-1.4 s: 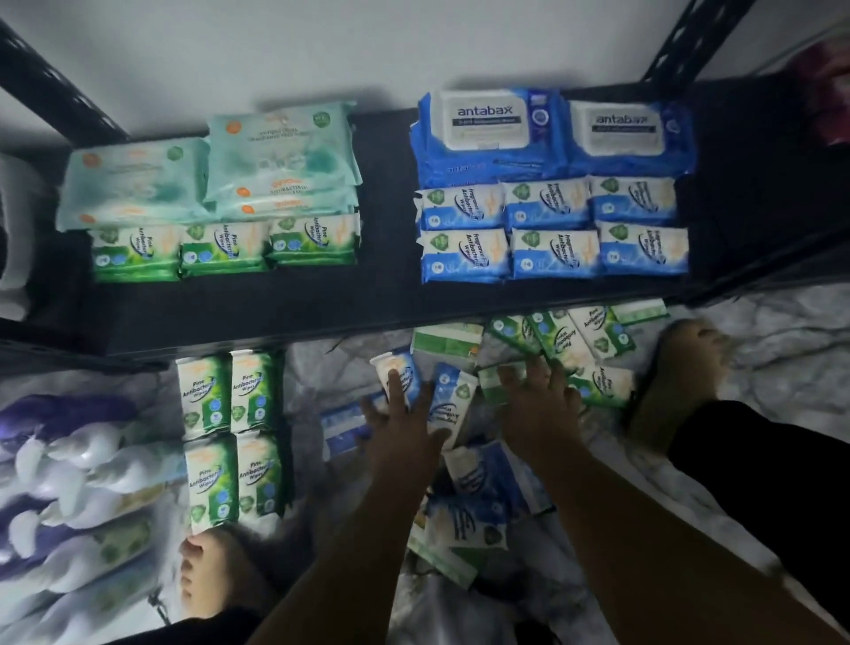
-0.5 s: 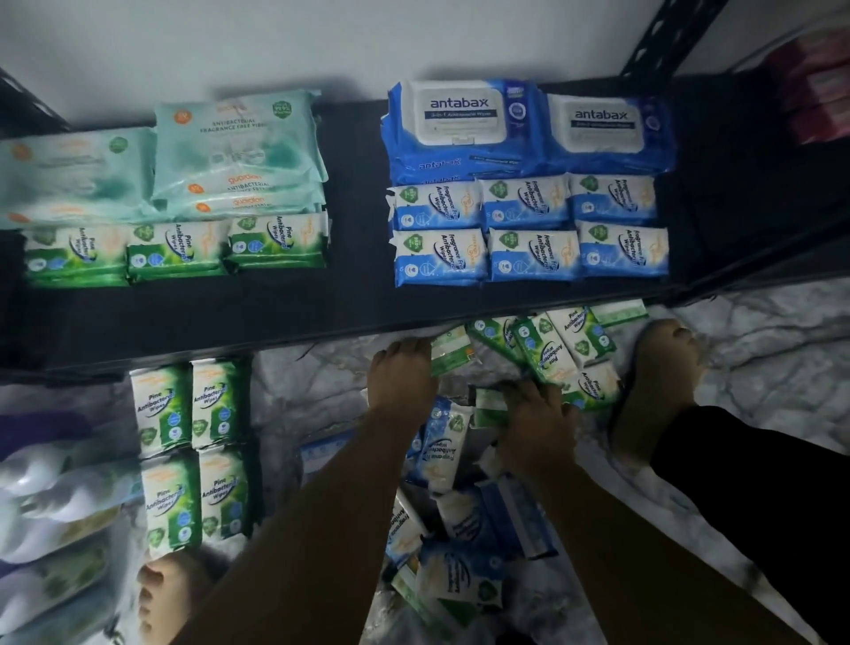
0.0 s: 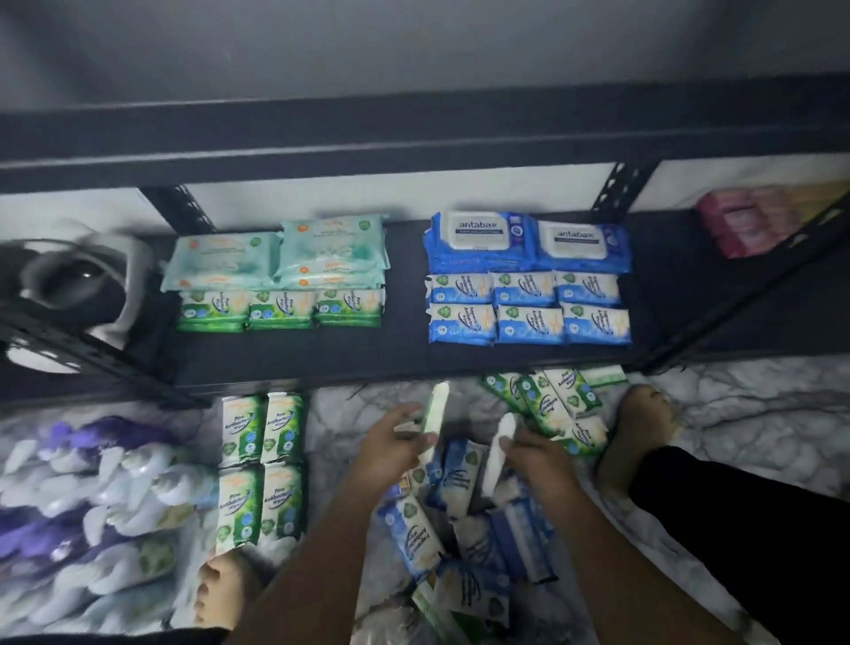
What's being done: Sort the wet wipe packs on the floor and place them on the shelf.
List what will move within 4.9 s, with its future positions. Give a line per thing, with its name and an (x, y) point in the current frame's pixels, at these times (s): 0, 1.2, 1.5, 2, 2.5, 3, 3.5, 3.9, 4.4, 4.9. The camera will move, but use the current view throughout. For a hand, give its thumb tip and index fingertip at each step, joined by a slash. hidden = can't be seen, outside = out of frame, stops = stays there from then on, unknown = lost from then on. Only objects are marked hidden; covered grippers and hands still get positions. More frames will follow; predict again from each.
green wet wipe pack: (434, 419) (330, 451) (321, 421) stops
green wet wipe pack: (499, 455) (448, 452) (383, 423) (364, 415) stops
green wet wipe pack: (545, 403) (545, 403) (545, 403) (545, 403) (545, 403) (545, 403) (545, 403) (545, 403) (534, 419) (508, 422)
green wet wipe pack: (582, 436) (582, 436) (582, 436) (582, 436) (582, 436) (582, 436) (582, 436) (582, 436) (578, 437) (562, 463)
left hand: (434, 440)/(426, 415) (335, 466)/(316, 405) (325, 434)/(313, 395) (326, 424)/(311, 388) (315, 424)/(302, 402) (397, 429)/(397, 415) (490, 439)/(492, 422) (521, 421)/(550, 388) (521, 423)/(529, 392) (525, 453)/(507, 416)
right hand: (498, 449)/(501, 441) (449, 421)/(466, 392) (384, 423)/(395, 386) (365, 413)/(375, 386) (369, 415)/(380, 389) (516, 440)/(509, 446) (623, 455)/(628, 450) (576, 426)/(576, 447) (580, 418)/(593, 450) (553, 458)/(569, 460)

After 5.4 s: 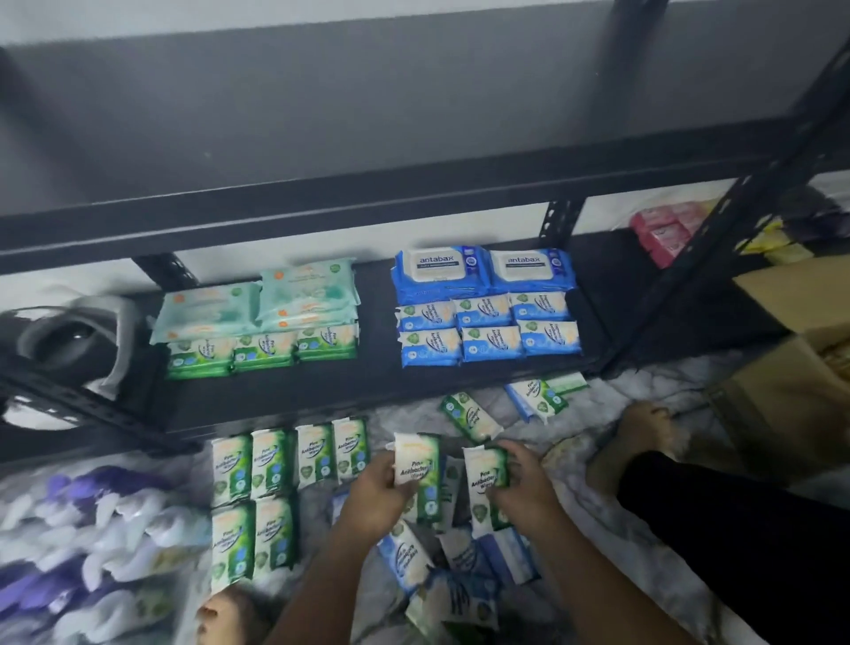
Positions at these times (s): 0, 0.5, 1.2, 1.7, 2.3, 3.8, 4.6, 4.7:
green wet wipe pack: (417, 476) (379, 504) (310, 463) (310, 452) stops
green wet wipe pack: (487, 489) (443, 495) (380, 462) (355, 447) (342, 449) stops
green wet wipe pack: (470, 416) (470, 416) (470, 416) (470, 416) (470, 416) (478, 427) (422, 440) (400, 456)
green wet wipe pack: (538, 398) (538, 398) (538, 398) (538, 398) (538, 398) (529, 395) (480, 440) (460, 454)
left hand: (419, 487)/(415, 456) (378, 521)/(371, 469) (310, 474)/(301, 433) (301, 456)/(295, 422) (299, 456)/(290, 421) (457, 445)/(469, 411) (426, 466)/(409, 442) (413, 487)/(392, 460)
right hand: (496, 502)/(494, 458) (442, 501)/(455, 455) (376, 465)/(386, 433) (351, 448)/(364, 421) (342, 446)/(352, 424) (520, 412)/(544, 399) (466, 464)/(481, 458) (452, 487)/(466, 471)

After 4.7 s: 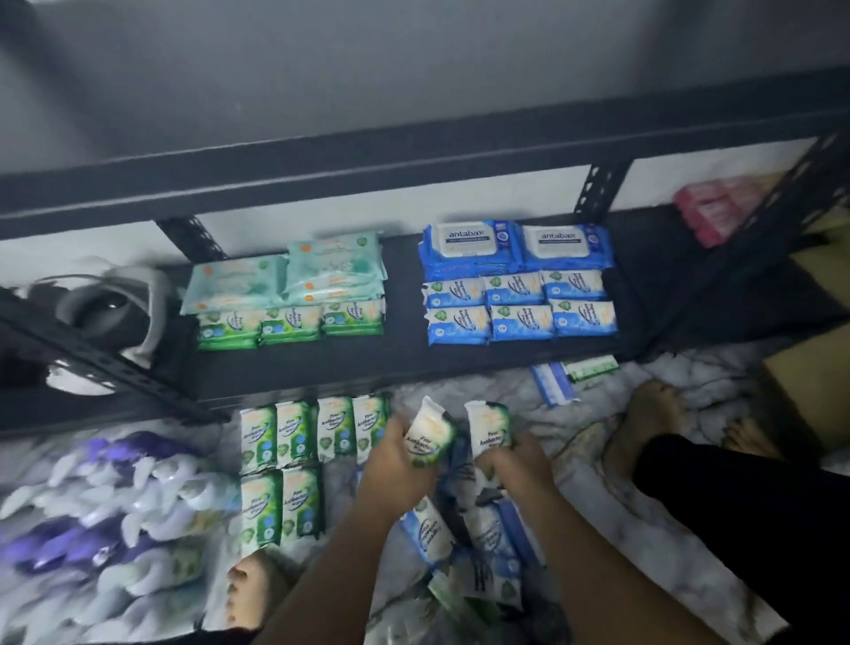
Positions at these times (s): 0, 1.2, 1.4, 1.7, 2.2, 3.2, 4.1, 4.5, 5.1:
green wet wipe pack: (428, 431) (311, 524) (310, 516) (323, 499) (332, 492) stops
green wet wipe pack: (489, 432) (401, 506) (390, 514) (367, 510) (416, 504) (380, 488) stops
green wet wipe pack: hidden (455, 609) (455, 609) (455, 609) (455, 609) (455, 609) (455, 609) (456, 571) (457, 512)
blue wet wipe pack with white seam: (376, 476) (376, 476) (376, 476) (376, 476) (396, 474) (428, 461) stops
left hand: (441, 463)/(420, 434) (318, 545)/(296, 488) (320, 529)/(294, 482) (320, 511)/(307, 460) (338, 496)/(325, 460) (324, 496)/(321, 457) (450, 571)/(427, 582) (495, 617)/(441, 582) (480, 517)/(453, 507)
right hand: (481, 464)/(494, 449) (389, 529)/(408, 466) (389, 536)/(390, 478) (368, 527)/(363, 475) (427, 519)/(407, 472) (392, 482)/(387, 457) (518, 488)/(523, 480) (549, 497)/(551, 488) (557, 470)/(557, 463)

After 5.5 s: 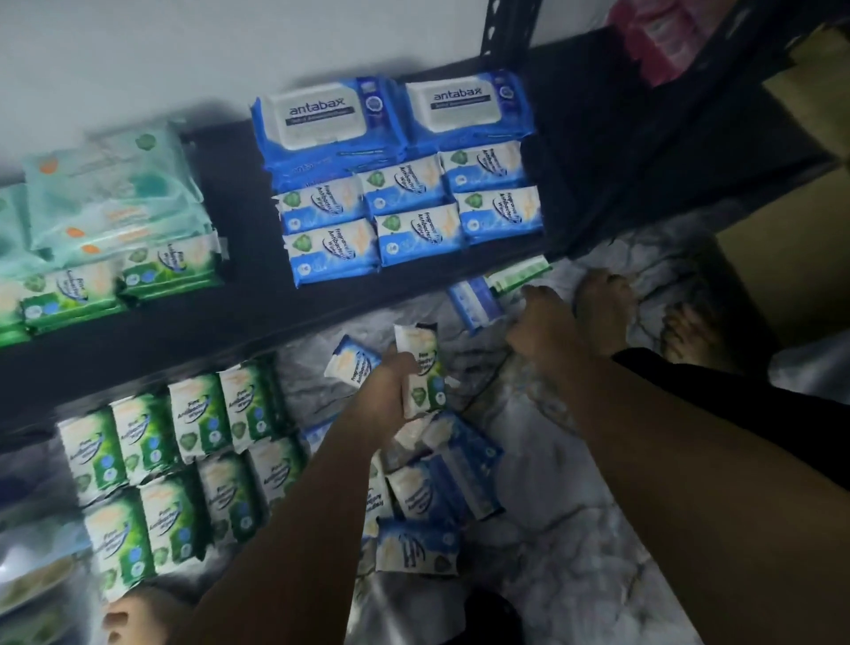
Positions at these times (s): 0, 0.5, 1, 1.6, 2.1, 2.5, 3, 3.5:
green wet wipe pack: (421, 370) (423, 345) (404, 356) (302, 455) (229, 498) (215, 508) (210, 504) (227, 493)
green wet wipe pack: (518, 274) (517, 286) (505, 312) (397, 416) (317, 465) (292, 488) (285, 474) (266, 479)
left hand: (425, 371)/(427, 353) (421, 333)/(426, 325) (402, 345)/(411, 337) (281, 434)/(263, 394) (219, 499)/(179, 436) (211, 516)/(182, 465) (202, 519)/(185, 472) (213, 496)/(190, 455)
right hand: (508, 324)/(524, 296) (510, 325)/(514, 290) (512, 338)/(512, 304) (421, 376)/(384, 401) (313, 467)/(321, 389) (301, 478)/(281, 421) (288, 469)/(281, 425) (279, 480)/(270, 430)

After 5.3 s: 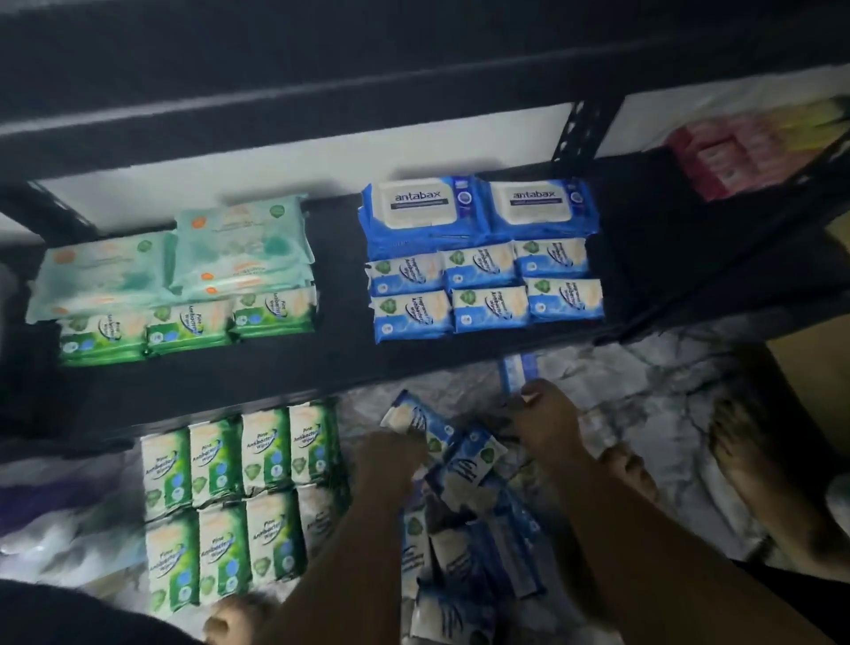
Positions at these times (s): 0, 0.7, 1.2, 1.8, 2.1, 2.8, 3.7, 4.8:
blue wet wipe pack: (418, 424) (422, 412) (437, 439) (428, 505) (403, 497) (393, 425) (415, 416) (413, 415)
blue wet wipe pack: (519, 372) (522, 403) (523, 453) (494, 505) (483, 493) (442, 419) (455, 409) (455, 410)
left hand: (421, 424)/(407, 443) (456, 425)/(412, 428) (462, 476)/(425, 453) (444, 515)/(412, 453) (406, 512)/(390, 450) (396, 427)/(383, 397) (408, 424)/(400, 382) (384, 489)/(391, 474)
right hand: (509, 403)/(516, 401) (499, 424)/(529, 398) (546, 448)/(535, 440) (493, 524)/(503, 456) (480, 521)/(499, 458) (439, 426)/(453, 402) (461, 408)/(458, 381) (504, 475)/(499, 468)

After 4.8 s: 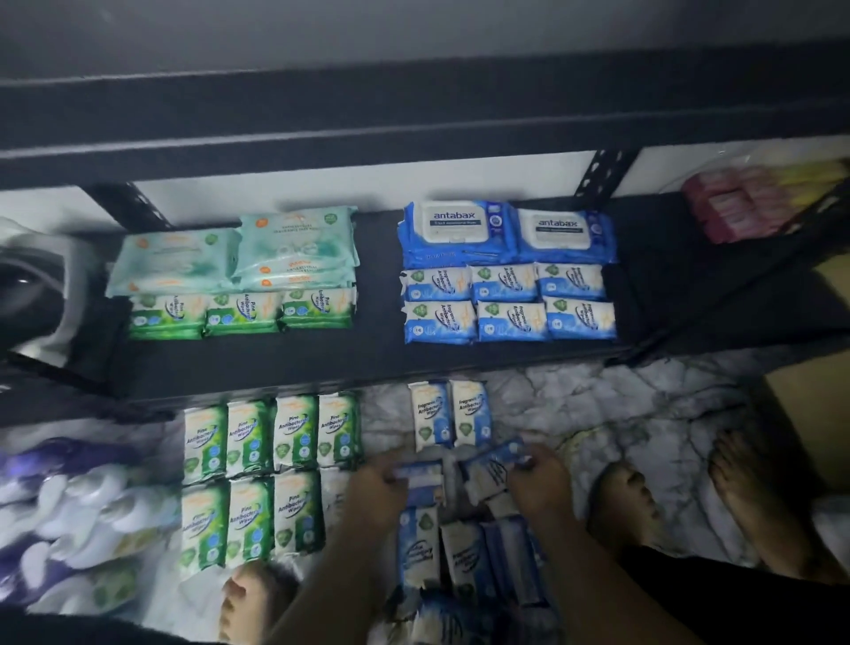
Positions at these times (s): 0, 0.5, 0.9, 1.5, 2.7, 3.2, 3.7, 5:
blue wet wipe pack: (420, 545) (420, 545) (418, 535) (410, 541) (410, 525) (420, 524) (424, 541) (428, 419)
blue wet wipe pack: (515, 559) (515, 559) (501, 541) (505, 545) (518, 509) (516, 503) (527, 489) (507, 434)
left hand: (400, 478)/(407, 464) (401, 566)/(391, 561) (428, 540)/(391, 525) (434, 553)/(380, 519) (406, 572)/(397, 530) (415, 564)/(403, 515) (408, 507)/(409, 491) (433, 417)/(415, 392)
right hand: (515, 474)/(510, 468) (506, 558)/(526, 538) (486, 555)/(528, 528) (495, 554)/(528, 524) (533, 485)/(483, 490) (505, 544)/(502, 494) (538, 505)/(566, 480) (513, 431)/(524, 405)

